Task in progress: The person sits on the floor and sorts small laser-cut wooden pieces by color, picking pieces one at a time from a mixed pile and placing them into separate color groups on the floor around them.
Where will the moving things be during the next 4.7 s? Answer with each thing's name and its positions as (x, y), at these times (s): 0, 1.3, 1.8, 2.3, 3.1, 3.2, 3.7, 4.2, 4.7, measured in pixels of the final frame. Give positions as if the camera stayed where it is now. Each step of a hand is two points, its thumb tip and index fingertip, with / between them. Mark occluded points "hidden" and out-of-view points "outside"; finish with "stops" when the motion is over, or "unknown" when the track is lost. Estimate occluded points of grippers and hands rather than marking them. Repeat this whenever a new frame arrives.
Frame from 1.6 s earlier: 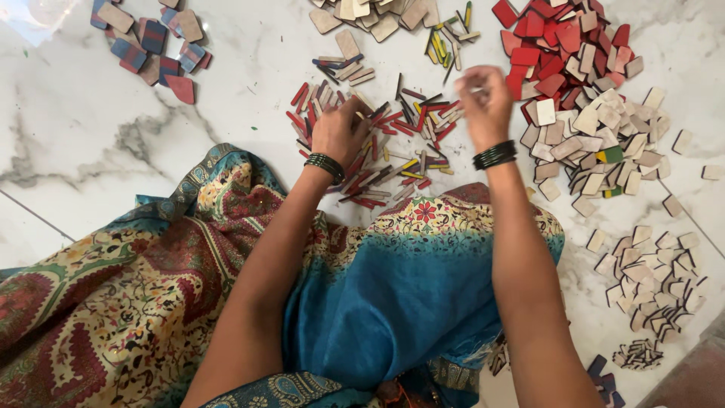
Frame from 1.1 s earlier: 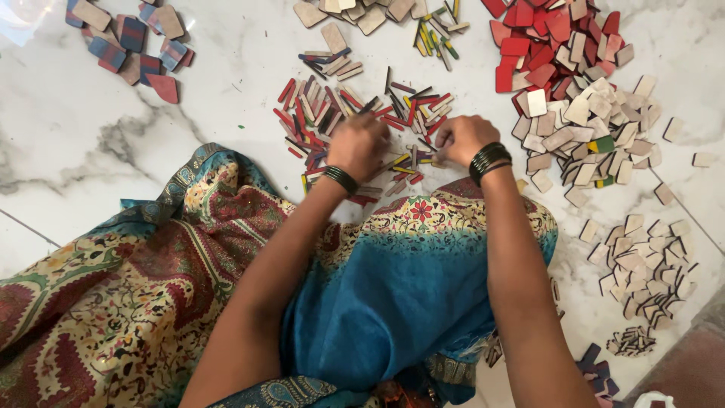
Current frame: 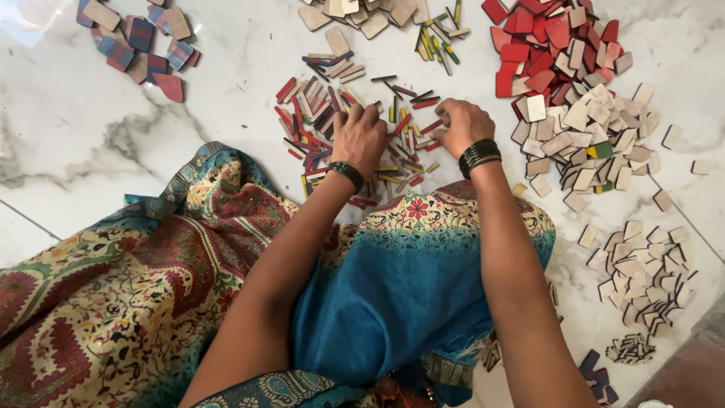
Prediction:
thin red wooden stick: (285, 90) (285, 90) (285, 90) (285, 90) (289, 88) (288, 91) (280, 68) hidden hidden
short maroon and blue wooden stick: hidden hidden hidden hidden hidden hidden hidden (281, 120) (300, 56)
left hand: (388, 137)/(380, 134) (403, 105)/(407, 92) (339, 69)/(366, 71) unknown
right hand: (432, 133)/(440, 116) (412, 120)/(400, 95) (403, 111)/(394, 73) (383, 98)/(375, 79) (371, 122)/(363, 115) stops

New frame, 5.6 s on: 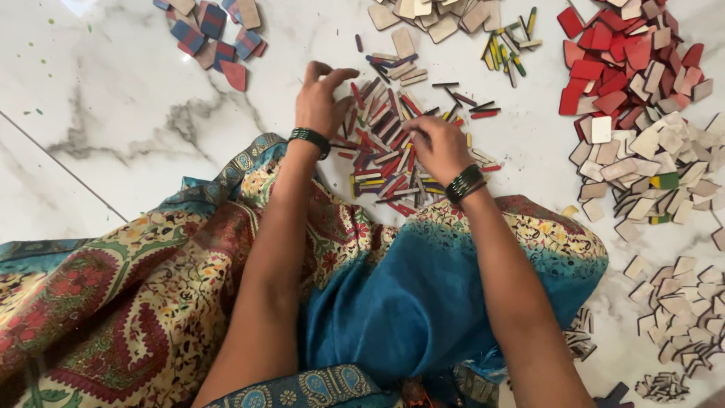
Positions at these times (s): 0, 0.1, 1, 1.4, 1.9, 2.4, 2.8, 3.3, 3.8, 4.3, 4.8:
pile of blue and red striped wooden tiles: (212, 33) (212, 33) (212, 33) (212, 33) (212, 33) (212, 33) (198, 38) (171, 51) (163, 49) (153, 76) (163, 83)
left hand: (348, 99)/(352, 76) (352, 100)/(355, 81) (359, 128)/(356, 115) (344, 122)/(345, 119) (365, 137)/(350, 126) (319, 73)/(301, 51) (298, 43)/(272, 2) (244, 30)/(208, 11) outside (198, 35)/(175, 9) (169, 43)/(157, 24)
right hand: (413, 132)/(407, 126) (400, 136)/(393, 130) (400, 143)/(404, 132) (398, 145)/(396, 131) (404, 139)/(407, 132) (402, 145)/(406, 141) (404, 146)/(404, 144) (405, 152)/(406, 146) (402, 155)/(401, 148) (404, 149)/(403, 145) (401, 145)/(400, 141)

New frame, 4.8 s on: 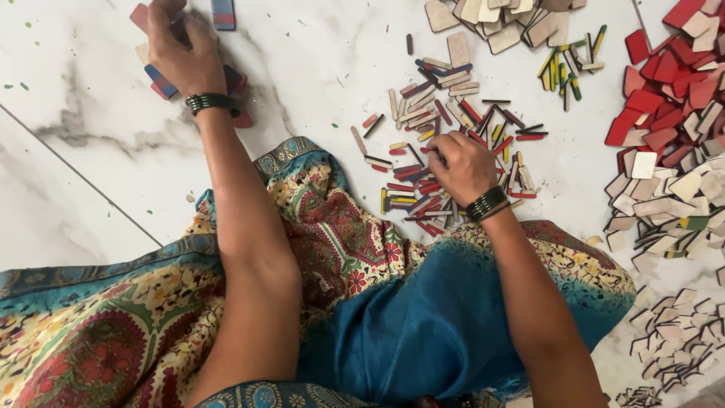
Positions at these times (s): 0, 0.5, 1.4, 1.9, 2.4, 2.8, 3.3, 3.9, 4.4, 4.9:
mixed pile of thin colored wooden sticks: (442, 151) (442, 151) (442, 151) (442, 151) (442, 151) (442, 151) (449, 144) (447, 137) (447, 137) (439, 128)
left hand: (184, 9)/outside (295, 20)/outside (367, 85)/(384, 62) (367, 100)/(387, 78) (329, 138)/(355, 104) (394, 201)/(408, 190) (390, 189)/(407, 179) (389, 247)/(406, 241) (400, 229)/(424, 216) (382, 190)/(401, 172)
right hand: (432, 151)/(432, 147) (483, 133)/(477, 127) outside (450, 163)/(444, 154) (459, 153)/(456, 144) (431, 196)/(431, 189) (459, 209)/(449, 202) (486, 226)/(479, 229) (522, 189)/(532, 167) (485, 174)/(480, 154)

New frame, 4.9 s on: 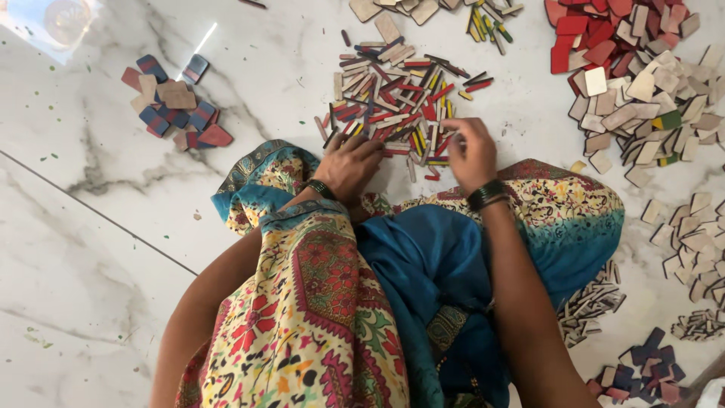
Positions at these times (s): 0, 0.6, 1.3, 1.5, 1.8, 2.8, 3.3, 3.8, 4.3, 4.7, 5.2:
small bunch of red and blue wooden sticks: hidden hidden hidden hidden hidden (363, 139) (370, 147) (380, 146) (373, 142) stops
left hand: (366, 178)/(379, 158) (366, 165)/(379, 137) (354, 157)/(366, 138) (360, 151)/(368, 141) (366, 145)/(364, 140) (342, 138)/(359, 127) (345, 123)/(382, 140) (366, 154)/(379, 131) (365, 143)/(370, 119) (366, 142)/(376, 123) (370, 151)/(380, 134)
right hand: (455, 138)/(443, 121) (408, 155)/(407, 143) (400, 150)/(401, 143) (387, 166)/(392, 152) (392, 161)/(393, 152) (428, 132)/(430, 122) (404, 151)/(396, 123) (402, 160)/(394, 130) (401, 147)/(394, 131) (398, 143)/(391, 133) (379, 163)/(380, 146)

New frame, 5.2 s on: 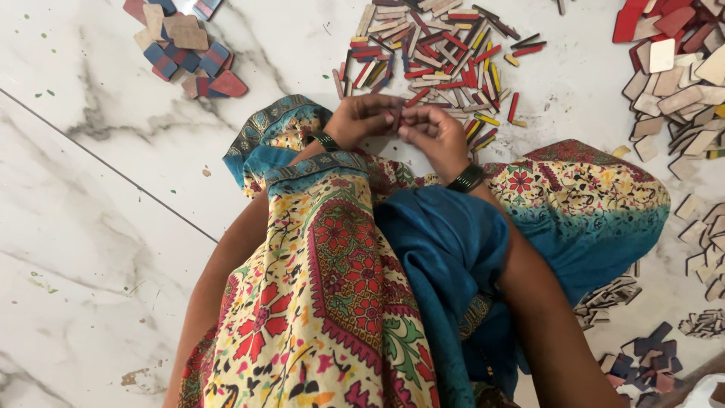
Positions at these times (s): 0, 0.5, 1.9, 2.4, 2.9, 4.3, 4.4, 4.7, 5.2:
left hand: (396, 117)/(408, 99) (397, 120)/(404, 104) (364, 56)/(367, 40) (366, 49)/(371, 36) (377, 107)/(384, 78) (368, 93)/(367, 67) (368, 90)/(367, 65) (368, 83)/(367, 56) (375, 92)/(366, 59)
right hand: (403, 131)/(406, 113) (403, 134)/(404, 116) (422, 117)/(417, 111) (430, 110)/(425, 104) (481, 89)/(479, 83) (433, 106)/(429, 85) stops

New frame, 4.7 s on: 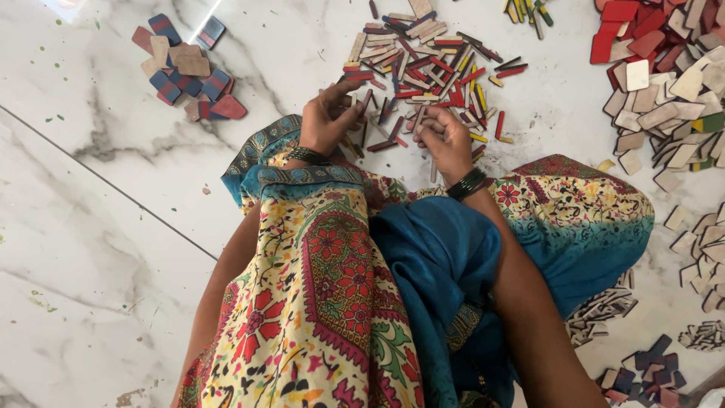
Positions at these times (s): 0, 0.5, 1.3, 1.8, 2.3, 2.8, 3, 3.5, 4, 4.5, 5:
left hand: (362, 105)/(360, 80) (369, 113)/(360, 82) (357, 105)/(353, 88) (358, 110)/(361, 92) (382, 136)/(386, 103) (381, 146)/(392, 127) (381, 146)/(392, 124) (382, 74)/(410, 79) (408, 109)/(411, 104) (409, 133)/(423, 122) (402, 130)/(408, 122)
right hand: (420, 127)/(418, 110) (421, 129)/(418, 111) (418, 130)/(416, 113) (417, 130)/(417, 113) (404, 137)/(406, 116) (487, 86)/(480, 71) (474, 92)/(470, 83) (451, 94)/(445, 84) (455, 96)/(457, 90) (454, 99)/(462, 91) (447, 104)/(452, 94)

